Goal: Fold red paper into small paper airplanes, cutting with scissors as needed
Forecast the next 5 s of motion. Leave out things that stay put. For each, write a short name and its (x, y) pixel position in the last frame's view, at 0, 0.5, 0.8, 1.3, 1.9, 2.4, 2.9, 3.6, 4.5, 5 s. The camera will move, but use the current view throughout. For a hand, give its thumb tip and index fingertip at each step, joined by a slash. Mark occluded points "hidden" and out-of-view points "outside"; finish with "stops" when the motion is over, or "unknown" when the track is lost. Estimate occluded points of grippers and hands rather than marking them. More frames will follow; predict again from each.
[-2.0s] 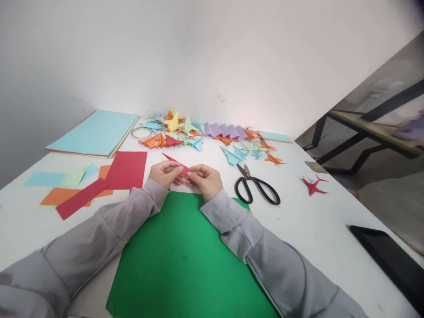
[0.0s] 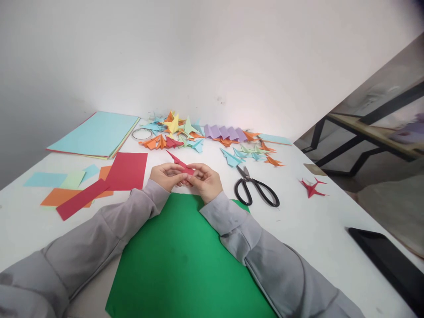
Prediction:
red paper airplane: (182, 164) (181, 164) (182, 165) (182, 165) (181, 165) (182, 166) (187, 168) (193, 166) (197, 169) (202, 173)
thin white tape backing strip: hidden hidden hidden hidden (196, 171) (196, 170) hidden hidden hidden (175, 180)
left hand: (189, 173)/(184, 170) (188, 171)/(177, 171) (188, 173)/(176, 173) (187, 172)/(176, 172) (188, 172)/(176, 172) (190, 171)/(177, 171) (181, 164)/(175, 163) (187, 173)/(180, 170) (189, 174)/(187, 170) (189, 180)/(191, 175)
right hand: (184, 175)/(188, 166) (186, 173)/(191, 165) (185, 176)/(190, 165) (185, 174)/(191, 164) (188, 170)/(188, 167) (189, 173)/(189, 166) (200, 166)/(197, 164) (191, 169)/(190, 173) (188, 173)/(191, 177) (190, 178)/(194, 173)

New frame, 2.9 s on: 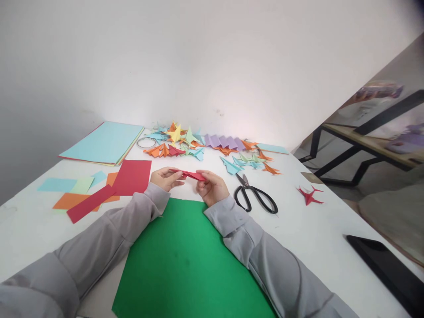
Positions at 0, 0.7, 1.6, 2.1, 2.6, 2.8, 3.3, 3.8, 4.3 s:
red paper airplane: (189, 175) (195, 174) (199, 176) (203, 180) (202, 185) (207, 181) (214, 176) (210, 183) (198, 192)
thin white tape backing strip: hidden hidden hidden (178, 186) (186, 193) hidden hidden hidden hidden
left hand: (183, 171)/(178, 170) (190, 179)/(183, 177) (192, 180)/(190, 176) (191, 186)/(193, 182) (192, 185)/(191, 183) (197, 190)/(193, 189) (203, 197)/(199, 196) (197, 186)/(192, 188) (188, 178)/(187, 181)
right hand: (202, 173)/(198, 171) (193, 176)/(192, 179) (191, 180)/(193, 183) (192, 184)/(196, 180) (195, 192)/(196, 187) (202, 187)/(203, 185) (215, 185)/(216, 184) (213, 191)/(209, 189) (205, 198)/(194, 194)

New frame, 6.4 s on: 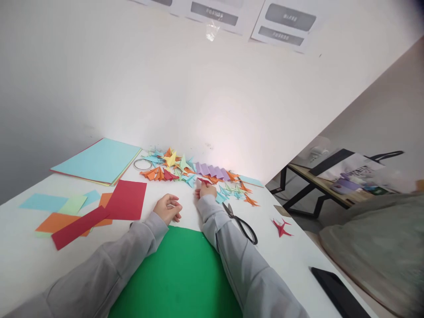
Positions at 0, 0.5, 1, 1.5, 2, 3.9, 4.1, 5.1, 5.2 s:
red rectangular paper sheet: (127, 200) (127, 200) (127, 200) (127, 200) (127, 200) hidden (193, 192) (188, 195) (188, 195)
light blue paper airplane: (221, 198) (221, 198) (213, 187) stops
thin white tape backing strip: (172, 206) hidden hidden hidden hidden (149, 241) stops
right hand: (202, 183)/(199, 184) (207, 198)/(207, 191) (210, 197)/(211, 191) (208, 196)/(207, 189) (212, 193)/(208, 186) (194, 206)/(195, 192) (196, 205)/(209, 185) (202, 214)/(203, 197) (198, 216)/(193, 201)

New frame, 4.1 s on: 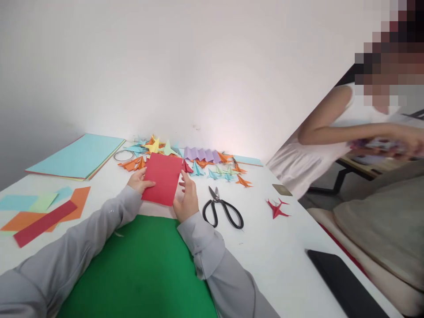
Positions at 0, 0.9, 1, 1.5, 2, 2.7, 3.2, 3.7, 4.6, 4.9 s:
red rectangular paper sheet: (162, 179) (159, 183) (159, 184) (159, 190) (164, 194) (168, 189) (167, 196) (168, 195) (171, 194) (171, 193)
left hand: (159, 181)/(156, 168) (154, 187)/(158, 178) (158, 190)/(161, 180) (156, 185)/(161, 175) (154, 191)/(156, 181) (155, 208)/(163, 193) (164, 224)/(169, 208) (165, 226)/(169, 206) (165, 222)/(170, 203) (163, 222)/(168, 201)
right hand: (171, 193)/(182, 171) (179, 201)/(177, 184) (174, 204)/(166, 189) (173, 203)/(164, 195) (166, 208)/(166, 201) (177, 201)/(171, 201) (176, 199)/(176, 202) (172, 208)/(171, 197) (174, 207)/(174, 196) (174, 207)/(174, 195)

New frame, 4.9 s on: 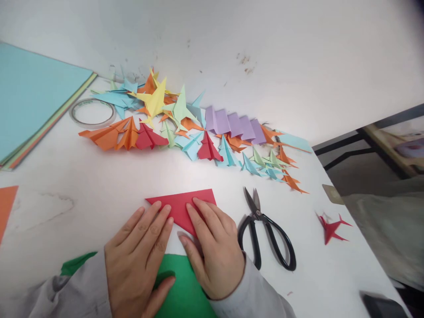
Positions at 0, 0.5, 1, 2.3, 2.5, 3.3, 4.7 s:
left hand: (168, 265)/(178, 224) (172, 265)/(178, 224) (172, 266)/(178, 225) (172, 266)/(174, 224) (171, 266)/(175, 224) (176, 268)/(175, 223) (173, 265)/(172, 215)

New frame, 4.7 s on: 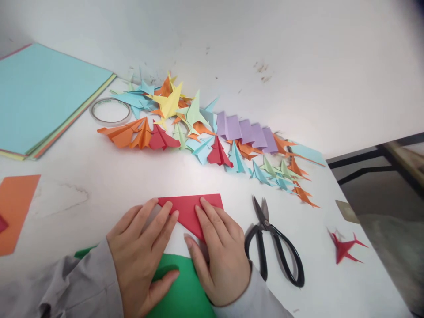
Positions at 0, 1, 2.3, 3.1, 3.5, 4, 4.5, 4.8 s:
left hand: (178, 266)/(179, 216) (178, 266)/(179, 216) (181, 267)/(178, 221) (179, 263)/(179, 220) (178, 264)/(178, 221) (179, 266)/(181, 223) (177, 265)/(185, 228) (180, 268)/(184, 228)

